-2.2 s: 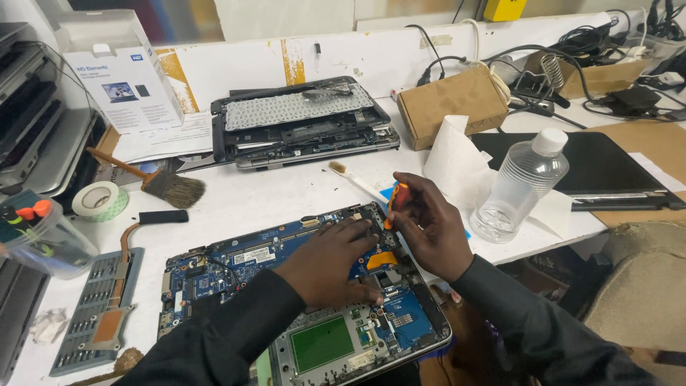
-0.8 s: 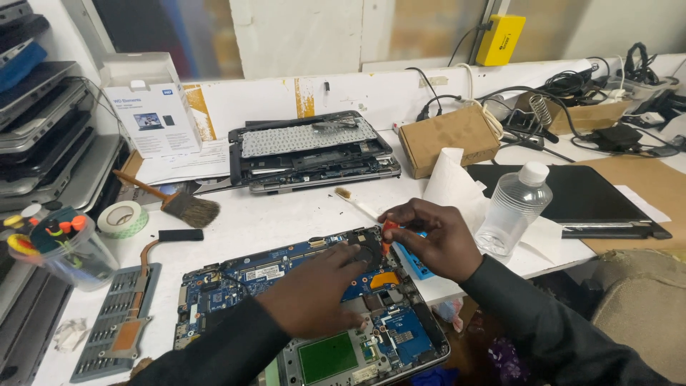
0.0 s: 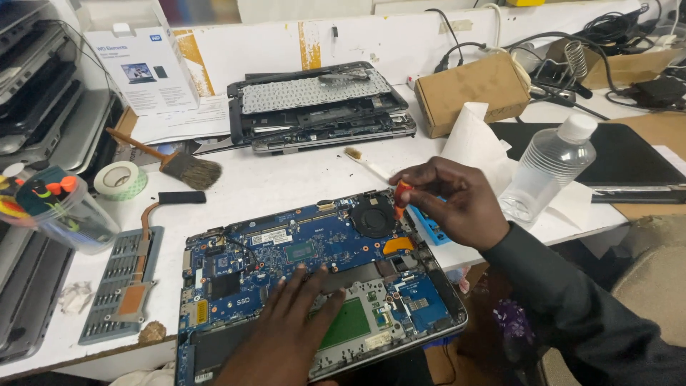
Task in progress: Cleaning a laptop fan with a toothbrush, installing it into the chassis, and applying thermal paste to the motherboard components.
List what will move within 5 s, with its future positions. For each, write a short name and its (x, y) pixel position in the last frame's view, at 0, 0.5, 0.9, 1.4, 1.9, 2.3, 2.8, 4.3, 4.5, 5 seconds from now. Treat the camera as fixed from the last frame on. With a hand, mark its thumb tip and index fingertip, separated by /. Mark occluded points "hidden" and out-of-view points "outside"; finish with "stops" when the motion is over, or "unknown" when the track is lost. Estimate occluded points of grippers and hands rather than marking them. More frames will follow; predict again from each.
orange-handled screwdriver: (400, 202) (402, 196) (410, 196) (402, 198) (399, 197) (400, 173) (362, 165) (354, 175) stops
left hand: (349, 384)/(347, 291) (340, 378)/(341, 299) (339, 375)/(341, 299) (341, 371)/(340, 298) (340, 369)/(342, 297) (344, 363)/(342, 296) (348, 355)/(343, 295) outside/(338, 298) stops
right hand: (402, 197)/(405, 183) (404, 202)/(413, 189) (402, 200)/(420, 188) (397, 202)/(408, 190) (394, 203)/(401, 186) (399, 174)/(402, 152) (361, 167)/(364, 145) (354, 168)/(356, 158) (356, 170)/(359, 162) (352, 172)/(362, 160)

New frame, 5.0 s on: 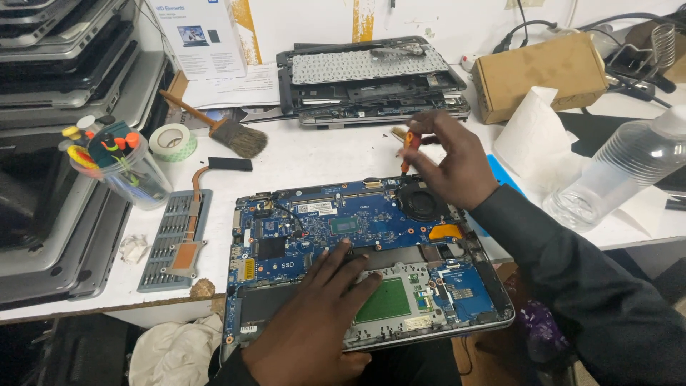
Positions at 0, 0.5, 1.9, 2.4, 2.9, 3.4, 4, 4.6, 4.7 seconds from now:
orange-handled screwdriver: (408, 152) (412, 151) (423, 114) (386, 157) (387, 153) (384, 149) (388, 146) (399, 132) (393, 140)
left hand: (368, 362)/(380, 277) (370, 363)/(380, 277) (346, 184)/(349, 149) (366, 176)/(366, 178) (363, 177)/(369, 178) (359, 175)/(367, 175) (362, 168)/(368, 163) (370, 172)/(375, 167) (370, 172)/(375, 166)
right hand: (406, 149)/(419, 137) (401, 152)/(420, 133) (412, 129)/(399, 119) (379, 171)/(375, 176) (376, 170)/(375, 176) (371, 163)/(373, 168) (381, 164)/(382, 172) (396, 149)/(389, 133) (394, 154)/(386, 136)

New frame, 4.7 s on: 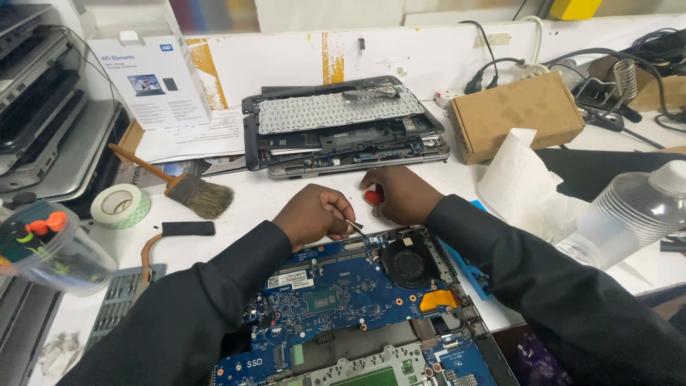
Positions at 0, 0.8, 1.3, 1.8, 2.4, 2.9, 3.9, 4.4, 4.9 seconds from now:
white toothbrush: (378, 180) (378, 180) (378, 180) (378, 180) (378, 180) (378, 180) (378, 180) (378, 180) (389, 192)
clear plastic bottle with white cap: (624, 214) (616, 221) (458, 200) (386, 205) (385, 204) (388, 207) (605, 208) stops
right hand: (375, 208)/(365, 188) (577, 230)/(611, 189) (474, 241)/(461, 169) (421, 222)/(398, 179) (422, 216)/(401, 179) (428, 216)/(398, 179) (589, 214)/(624, 173) (506, 190)/(504, 172) (406, 190)/(408, 190)

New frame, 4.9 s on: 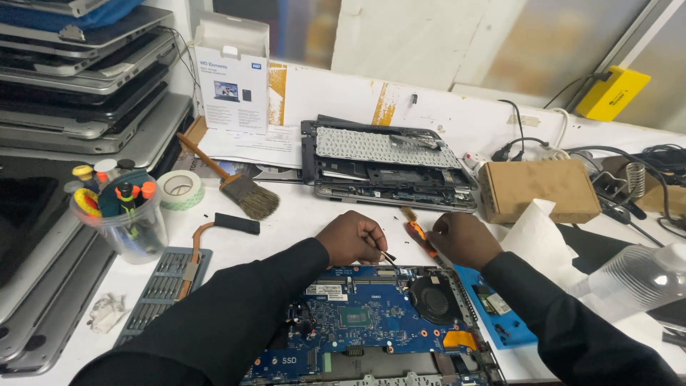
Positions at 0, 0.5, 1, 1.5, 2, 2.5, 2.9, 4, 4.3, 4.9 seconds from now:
white toothbrush: (422, 232) (426, 223) (445, 227) (402, 259) (438, 274) (432, 255) (433, 259) (520, 309) (457, 252) (391, 232)
right hand: (434, 233)/(434, 234) (438, 228)/(437, 232) (460, 235)/(449, 225) (426, 271)/(412, 259) (455, 289)/(440, 272) (457, 278)/(438, 263) (457, 276)/(441, 264) (525, 329)/(512, 308) (454, 273)/(445, 267) (398, 261)/(387, 250)

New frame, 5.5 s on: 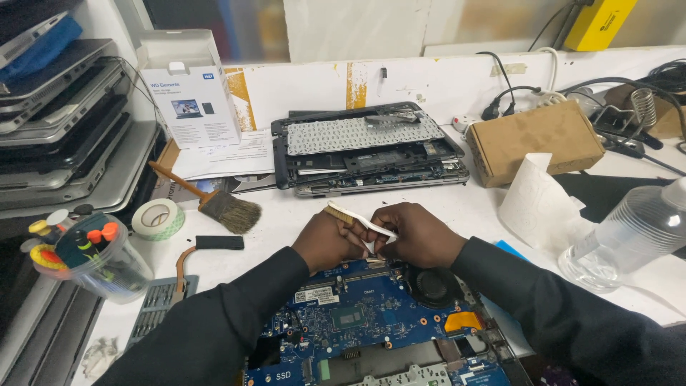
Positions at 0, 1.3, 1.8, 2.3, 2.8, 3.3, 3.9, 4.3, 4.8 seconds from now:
left hand: (364, 254)/(368, 244) (363, 252)/(368, 240) (366, 259)/(371, 247) (368, 260)/(375, 245) (368, 261)/(375, 245) (367, 262)/(373, 246) (367, 261)/(370, 256) (371, 259)/(369, 261) (373, 262)/(370, 264)
right hand: (383, 249)/(371, 239) (382, 248)/(378, 252) (380, 248)/(380, 253) (380, 249)/(382, 255) (382, 252)/(381, 257) (385, 253)/(381, 258) (390, 259)/(386, 262) (392, 265)/(387, 261) (383, 259)/(381, 259)

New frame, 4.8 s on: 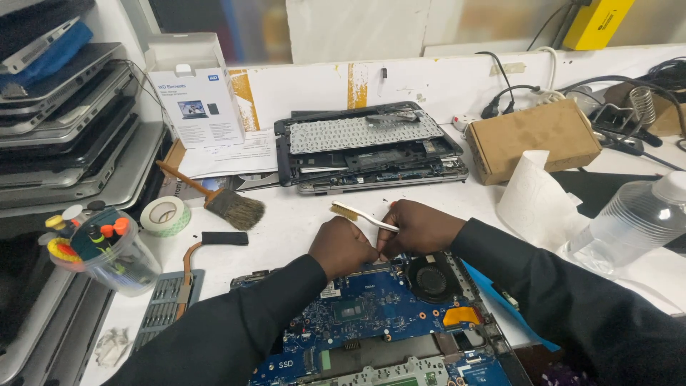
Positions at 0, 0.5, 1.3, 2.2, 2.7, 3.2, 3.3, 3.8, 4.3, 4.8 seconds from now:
white toothbrush: (367, 218) (368, 219) (366, 214) (369, 217) (368, 219) (371, 222) (371, 228) (374, 244) stops
left hand: (373, 254)/(369, 257) (373, 253)/(370, 255) (370, 252)/(375, 243) (372, 255)/(371, 239) (370, 253)/(373, 240) (371, 261)/(371, 243) (369, 258)/(370, 239) (374, 253)/(370, 238) (367, 252)/(363, 256) (367, 249)/(366, 256)

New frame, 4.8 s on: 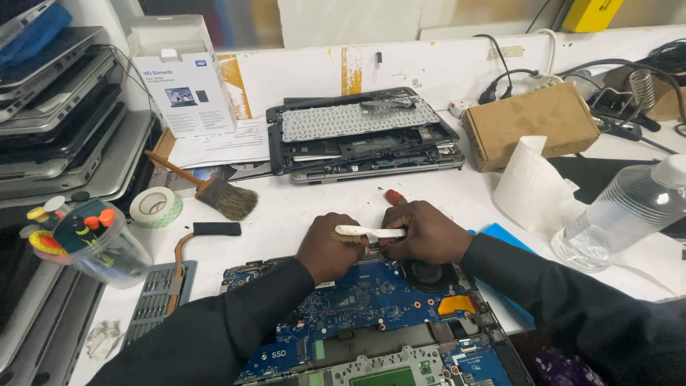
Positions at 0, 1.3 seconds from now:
white toothbrush: (371, 232) (450, 263)
left hand: (362, 240)/(361, 246) outside/(254, 341)
right hand: (383, 249)/(376, 243) (445, 282)/(427, 268)

